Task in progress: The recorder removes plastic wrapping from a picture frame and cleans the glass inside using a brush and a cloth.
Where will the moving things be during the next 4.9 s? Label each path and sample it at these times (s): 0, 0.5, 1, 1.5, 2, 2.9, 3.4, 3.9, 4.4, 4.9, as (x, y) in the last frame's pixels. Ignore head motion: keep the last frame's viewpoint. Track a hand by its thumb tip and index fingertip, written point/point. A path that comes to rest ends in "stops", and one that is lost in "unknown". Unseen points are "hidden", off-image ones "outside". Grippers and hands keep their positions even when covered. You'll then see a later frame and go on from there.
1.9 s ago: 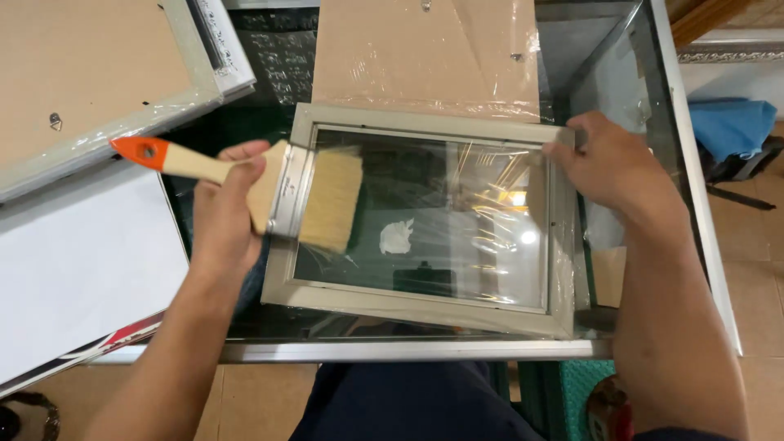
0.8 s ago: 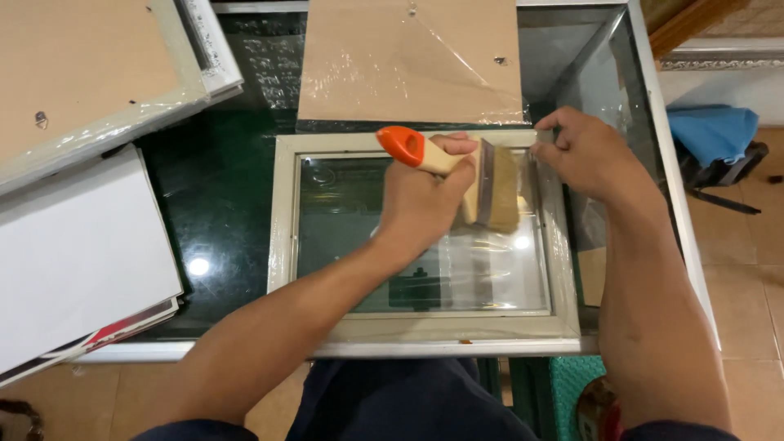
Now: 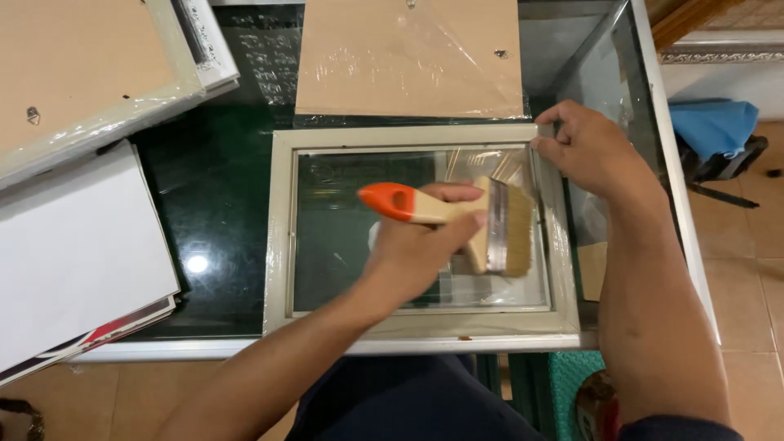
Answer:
wide paintbrush with orange-tipped handle: (462, 218) (292, 245) (496, 259) (208, 282) (326, 275) (359, 197) (429, 193) (455, 313) (489, 286) (572, 103)
left hand: (477, 220)/(473, 202) (327, 250)/(319, 232) (512, 262)/(507, 235) (265, 286)/(247, 253) (346, 344)/(290, 268) (361, 337)/(257, 282) (399, 363)/(274, 299) (404, 340)/(280, 296) stops
right hand: (538, 144)/(545, 126) (540, 141)/(544, 124) (539, 142)/(543, 124) (539, 148)/(545, 124) (353, 304)/(328, 280) (354, 210)/(317, 177) (408, 209)/(382, 169) (443, 323)/(400, 290) (475, 297)/(448, 265) (533, 157)/(522, 128)

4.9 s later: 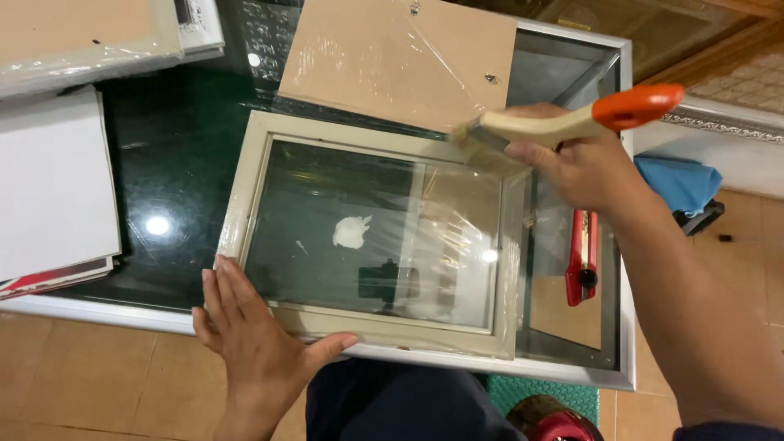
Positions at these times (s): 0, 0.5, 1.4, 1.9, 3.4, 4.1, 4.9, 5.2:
wide paintbrush with orange-tipped handle: (551, 126) (424, 256) (415, 87) (559, 91) (562, 105) stops
small crumpled white cloth: hidden hidden hidden hidden (489, 208) (484, 187) (442, 176) (324, 160)
left hand: (351, 337)/(222, 267) (303, 331)/(213, 244) (285, 328)/(187, 244) (282, 330)/(190, 238) (248, 244)/(238, 196) (248, 167)/(246, 130) (247, 173)/(247, 134) (241, 172)/(246, 126)
right hand: (505, 172)/(500, 143) (409, 281)/(391, 256) (416, 105)/(444, 82) (582, 94)/(599, 74) (486, 239)/(473, 208) (485, 200)/(491, 174) (439, 182)/(444, 164) (327, 168)/(324, 154)

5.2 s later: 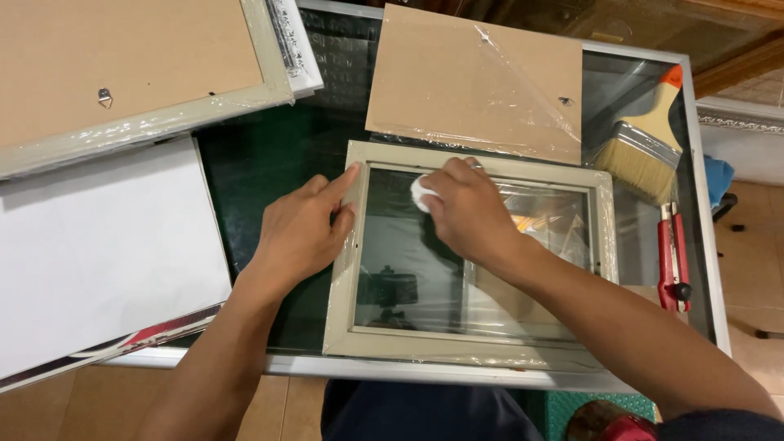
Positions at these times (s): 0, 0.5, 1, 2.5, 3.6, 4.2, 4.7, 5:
small crumpled white cloth: (425, 192) (466, 199) (571, 224) (568, 260) (538, 274) (409, 266) (532, 303) (531, 308)
left hand: (351, 208)/(355, 163) (353, 213)/(354, 169) (364, 250)/(341, 186) (358, 280)/(337, 216) (349, 285)/(341, 230) (356, 284)/(346, 228) (348, 281)/(342, 228) (358, 281)/(345, 226)
right hand: (428, 199)/(426, 187) (478, 208)/(468, 200) (581, 236)/(572, 220) (574, 282)/(566, 263) (546, 295)/(530, 278) (428, 289)/(403, 276) (553, 322)/(529, 309) (551, 327)/(521, 313)

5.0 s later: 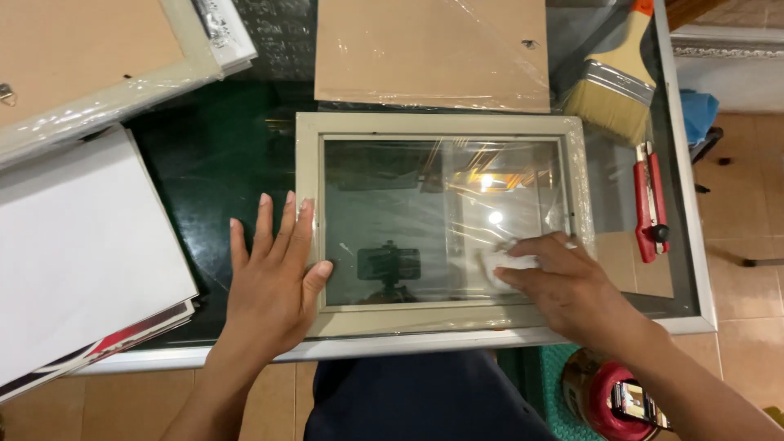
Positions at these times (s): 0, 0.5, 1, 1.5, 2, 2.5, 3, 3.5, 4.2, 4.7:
small crumpled white cloth: (507, 268) (340, 232) (344, 233) (363, 291) (381, 158) (390, 243) (410, 150) (440, 293) (474, 288) (486, 264)
left hand: (323, 261)/(302, 204) (322, 265)/(298, 206) (318, 266)/(295, 207) (356, 317)/(289, 231) (374, 340)/(303, 251) (377, 340)/(296, 249) (376, 338)/(304, 256) stops
right hand: (530, 285)/(497, 274) (350, 258)/(335, 242) (357, 261)/(341, 238) (380, 316)/(360, 290) (390, 167)/(386, 156) (404, 256)/(395, 236) (422, 162)/(416, 151) (459, 298)/(442, 280) (491, 291)/(480, 275) (503, 272)/(495, 257)

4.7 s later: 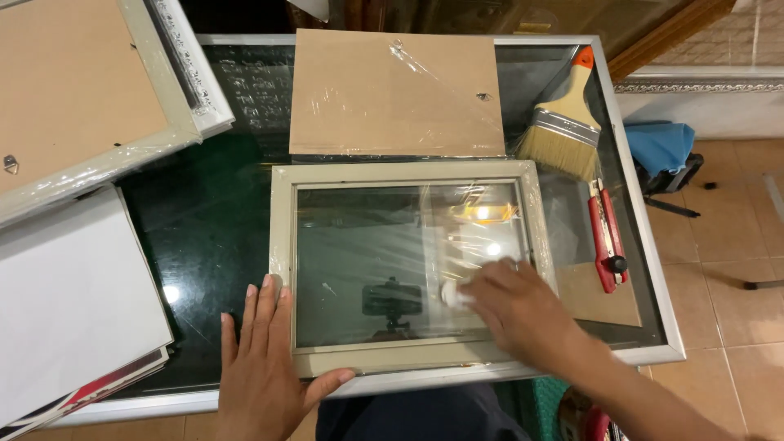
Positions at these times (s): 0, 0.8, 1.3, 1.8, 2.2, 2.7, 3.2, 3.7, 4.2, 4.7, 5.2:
small crumpled white cloth: (456, 294) (494, 277) (408, 317) (340, 289) (311, 233) (310, 200) (320, 202) (384, 205) (477, 200) (523, 201) (307, 236)
left hand: (350, 373)/(283, 294) (350, 368)/(278, 290) (355, 370)/(277, 285) (314, 325)/(266, 261) (313, 227)/(309, 214) (299, 208)/(302, 181) (321, 210)/(326, 197) (381, 211)/(390, 198) (466, 204)/(475, 198) (512, 203)/(521, 198) (306, 242)/(310, 228)
right hand: (472, 301)/(464, 287) (512, 283)/(502, 274) (422, 325)/(410, 312) (350, 283)/(347, 278) (411, 242)/(416, 216) (532, 187)/(538, 175) (531, 185)/(535, 171) (532, 183)/(533, 179) (530, 183)/(536, 180) (534, 186)/(534, 178) (518, 204)/(535, 167)

